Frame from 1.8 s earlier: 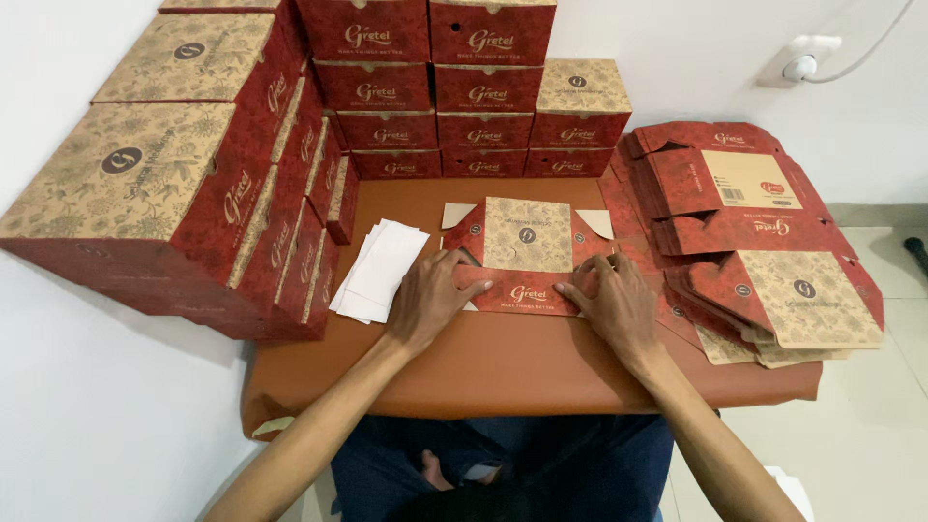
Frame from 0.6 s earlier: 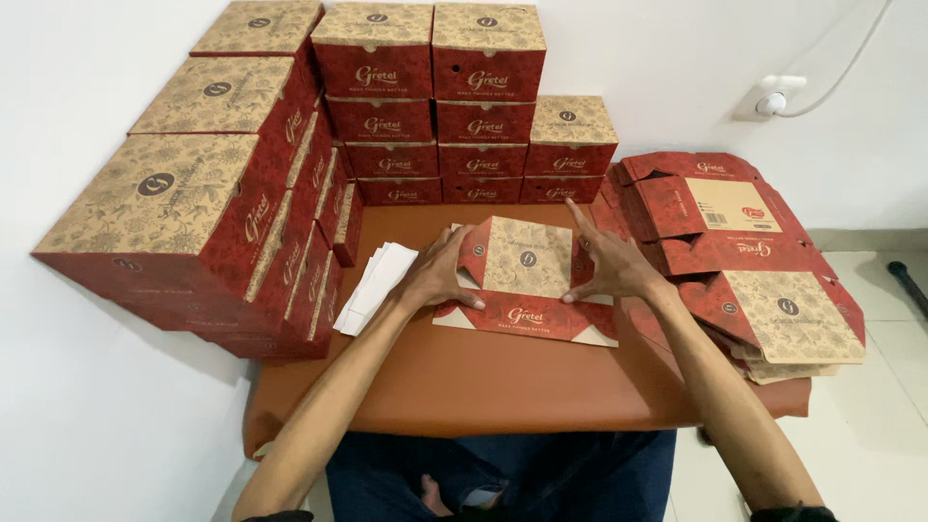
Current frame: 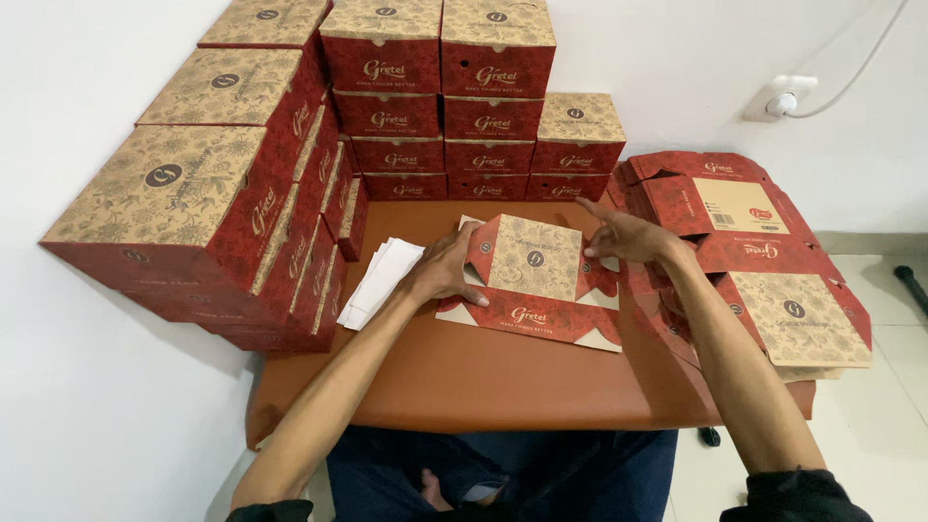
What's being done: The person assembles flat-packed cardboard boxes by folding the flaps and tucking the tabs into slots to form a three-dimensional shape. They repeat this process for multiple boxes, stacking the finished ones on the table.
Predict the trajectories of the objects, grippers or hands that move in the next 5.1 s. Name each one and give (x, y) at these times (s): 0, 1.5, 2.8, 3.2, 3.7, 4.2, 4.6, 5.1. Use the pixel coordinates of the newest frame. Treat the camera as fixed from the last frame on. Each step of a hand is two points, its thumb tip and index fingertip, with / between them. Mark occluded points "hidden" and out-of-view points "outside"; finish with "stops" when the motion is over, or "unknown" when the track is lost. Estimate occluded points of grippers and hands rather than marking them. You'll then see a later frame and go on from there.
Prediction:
red and tan cardboard box: (534, 278) (531, 279) (530, 290) (535, 297) (525, 302) (530, 288) stops
left hand: (484, 310)/(483, 230) (480, 299)/(478, 273) (521, 352)/(520, 306) (514, 334)/(510, 313) (533, 305)/(502, 271) (527, 311)/(528, 264) stops
right hand: (584, 257)/(577, 198) (576, 292)/(575, 273) (553, 267)/(542, 246) (566, 304)/(564, 281) (528, 391)/(526, 359) (576, 349)/(571, 333) (593, 344)/(625, 310) (540, 362)/(545, 340)

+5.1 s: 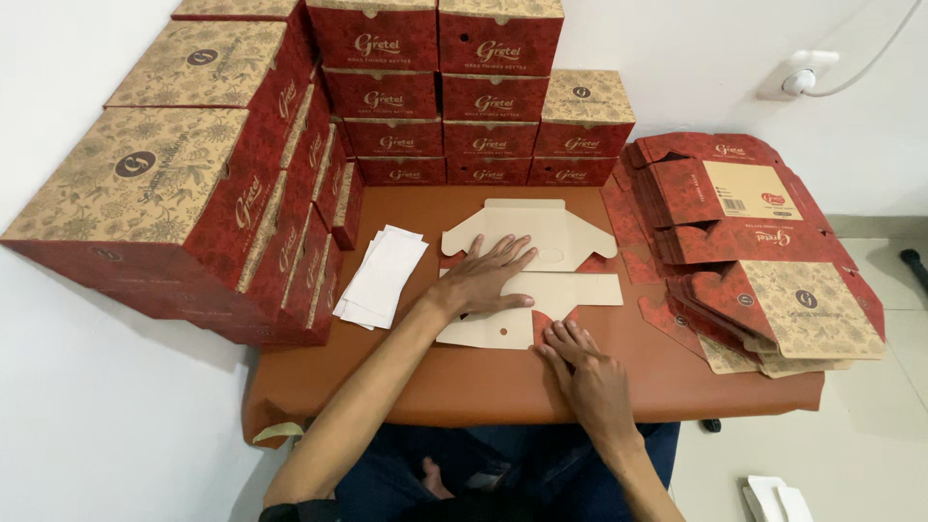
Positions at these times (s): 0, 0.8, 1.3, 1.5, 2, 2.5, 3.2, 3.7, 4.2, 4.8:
red and tan cardboard box: (529, 277) (530, 271) (532, 269) (536, 267) (529, 270) (528, 250) (529, 251) (532, 278) (532, 278) (523, 280)
left hand: (531, 303)/(534, 251) (492, 339)/(462, 297) (535, 367)/(509, 304) (512, 344)/(515, 288) (503, 368)/(506, 306) (504, 270)/(493, 266) (502, 285)/(507, 265) (500, 376)/(507, 353) (551, 347)/(532, 324) (476, 295)/(478, 256)
right hand: (541, 353)/(546, 331) (542, 353)/(544, 333) (533, 363)/(549, 316) (565, 344)/(560, 305) (550, 366)/(559, 298) (567, 274)/(582, 265) (583, 244)/(584, 233) (576, 279)/(578, 241) (569, 296)/(580, 240) (536, 301)/(539, 260)

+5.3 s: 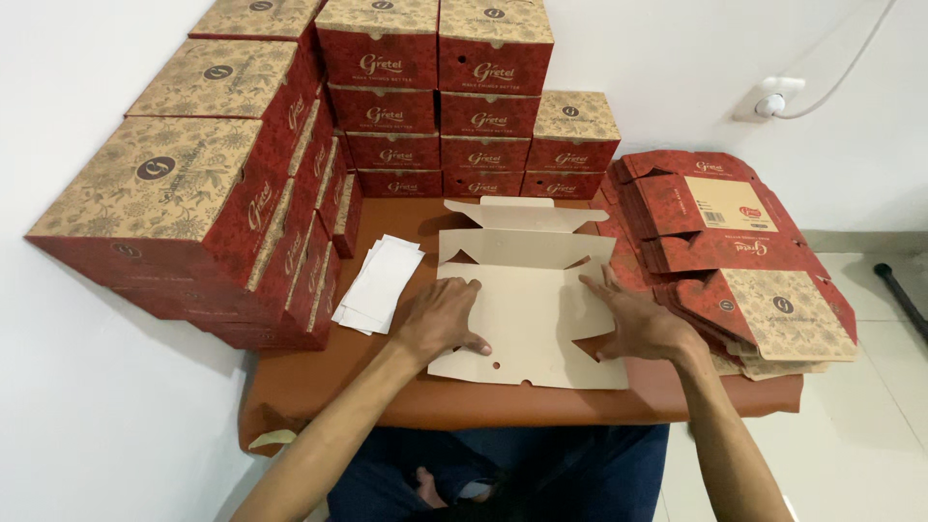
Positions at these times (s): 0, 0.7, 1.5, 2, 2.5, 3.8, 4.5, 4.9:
red and tan cardboard box: (525, 296) (516, 291) (516, 287) (510, 294) (518, 274) (541, 279) (547, 270) (549, 271)
left hand: (485, 352)/(473, 296) (459, 254)/(448, 246) (509, 330)/(493, 284) (451, 291)/(468, 263) (460, 254)/(474, 232) (450, 361)/(481, 333) (509, 311)/(513, 284) (513, 310)/(523, 292)
right hand: (599, 361)/(585, 276) (529, 322)/(517, 295) (555, 290)/(567, 288) (594, 276)/(602, 250) (601, 325)/(619, 293) (530, 305)/(517, 302) (536, 302)/(518, 301) (530, 308)/(521, 292)

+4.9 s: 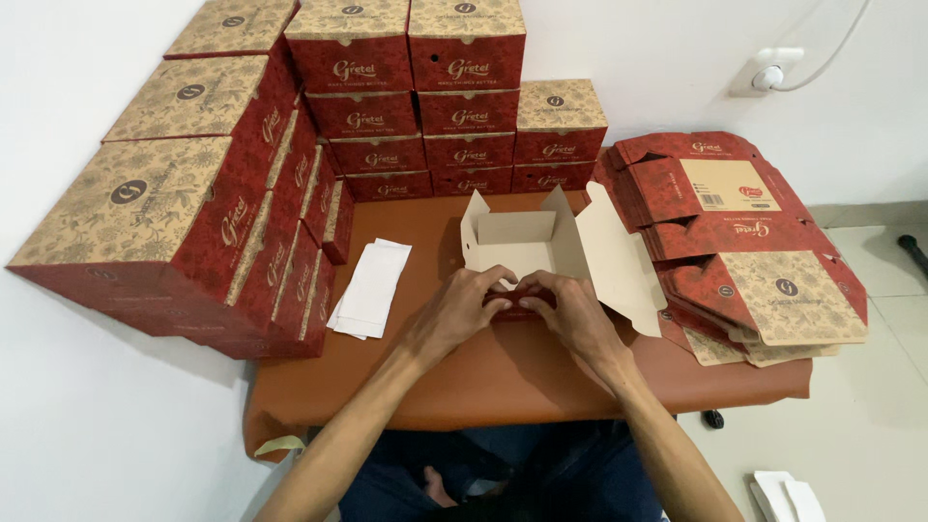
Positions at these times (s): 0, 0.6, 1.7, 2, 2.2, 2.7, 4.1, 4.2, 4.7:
red and tan cardboard box: (539, 264) (540, 264) (539, 258) (538, 257) (538, 258) (538, 256) (498, 270) (502, 263) (512, 261)
left hand: (506, 306)/(514, 287) (515, 313)/(522, 294) (516, 314)/(517, 286) (514, 316)/(517, 284) (515, 317)/(516, 283) (511, 313)/(517, 280) (477, 333)/(493, 318) (490, 318)/(495, 311) (515, 311)/(529, 288)
right hand: (522, 302)/(513, 287) (606, 355)/(581, 335) (540, 302)/(539, 296) (530, 299)/(526, 297) (530, 305)/(527, 299) (527, 312)/(530, 297) (552, 249)/(543, 253) (557, 229)/(546, 217) (553, 310)/(569, 308)

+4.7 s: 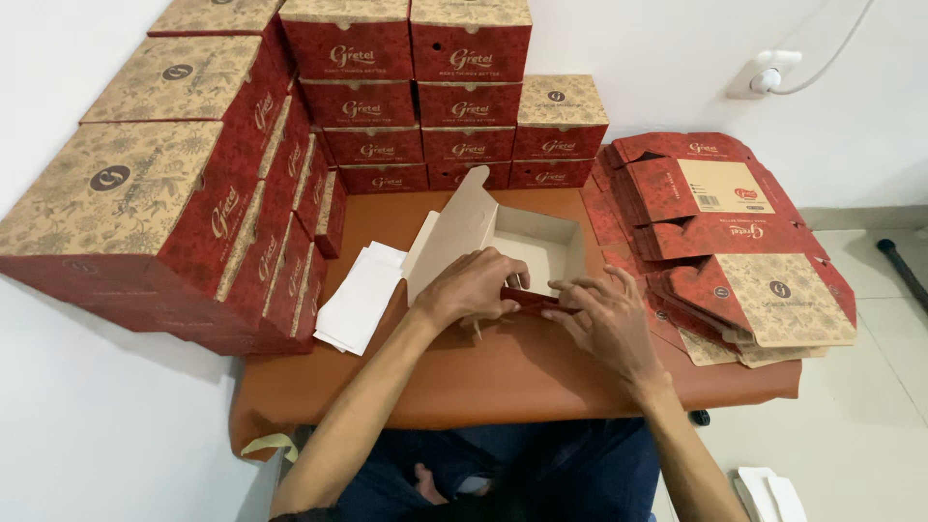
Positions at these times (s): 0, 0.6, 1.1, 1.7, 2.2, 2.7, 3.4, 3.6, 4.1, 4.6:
red and tan cardboard box: (510, 258) (512, 258) (512, 256) (508, 252) (509, 252) (510, 252) (525, 258) (532, 267) (534, 271) (534, 249)
left hand: (512, 308)/(526, 285) (509, 315)/(527, 265) (494, 275)/(530, 275) (498, 286)/(503, 274) (506, 285)/(515, 280) (515, 293)/(511, 285) (482, 288)/(496, 294) (480, 290)/(491, 295) (448, 203)/(422, 188) (462, 209)/(453, 156)
right hand: (550, 309)/(567, 307) (544, 302)/(552, 279) (541, 304)/(544, 286) (547, 304)/(550, 293) (543, 303)/(548, 292) (541, 301)/(546, 291) (543, 340)/(547, 309) (524, 326)/(533, 321) (624, 214)/(645, 201) (617, 222)/(625, 172)

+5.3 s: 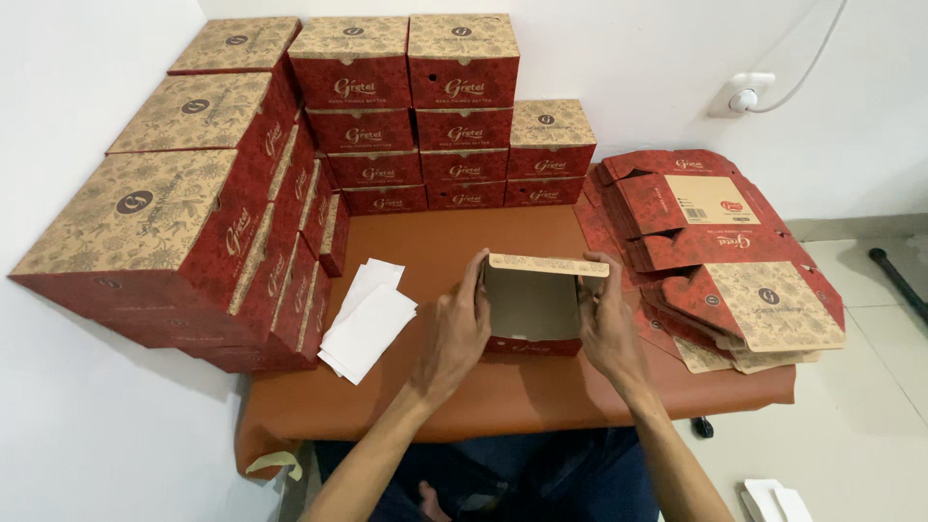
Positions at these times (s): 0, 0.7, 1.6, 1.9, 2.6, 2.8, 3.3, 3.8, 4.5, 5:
red and tan cardboard box: (536, 303) (537, 305) (537, 303) (537, 308) (537, 316) (536, 316) (537, 316) (536, 315) (542, 290) (521, 272)
left hand: (479, 300)/(485, 248) (482, 316)/(478, 247) (496, 318)/(489, 247) (497, 325)/(497, 256) (494, 365)/(516, 296) (505, 341)/(517, 299) (492, 333)/(513, 302) (493, 334)/(512, 302) (505, 323)/(517, 298) (511, 305)/(514, 283)
right hand: (588, 295)/(586, 256) (585, 312)/(583, 260) (586, 320)/(574, 262) (590, 332)/(571, 276) (570, 346)/(559, 307) (561, 359)/(560, 298) (568, 343)/(553, 314) (563, 345)/(550, 309) (598, 299)/(617, 290) (555, 324)/(561, 305)

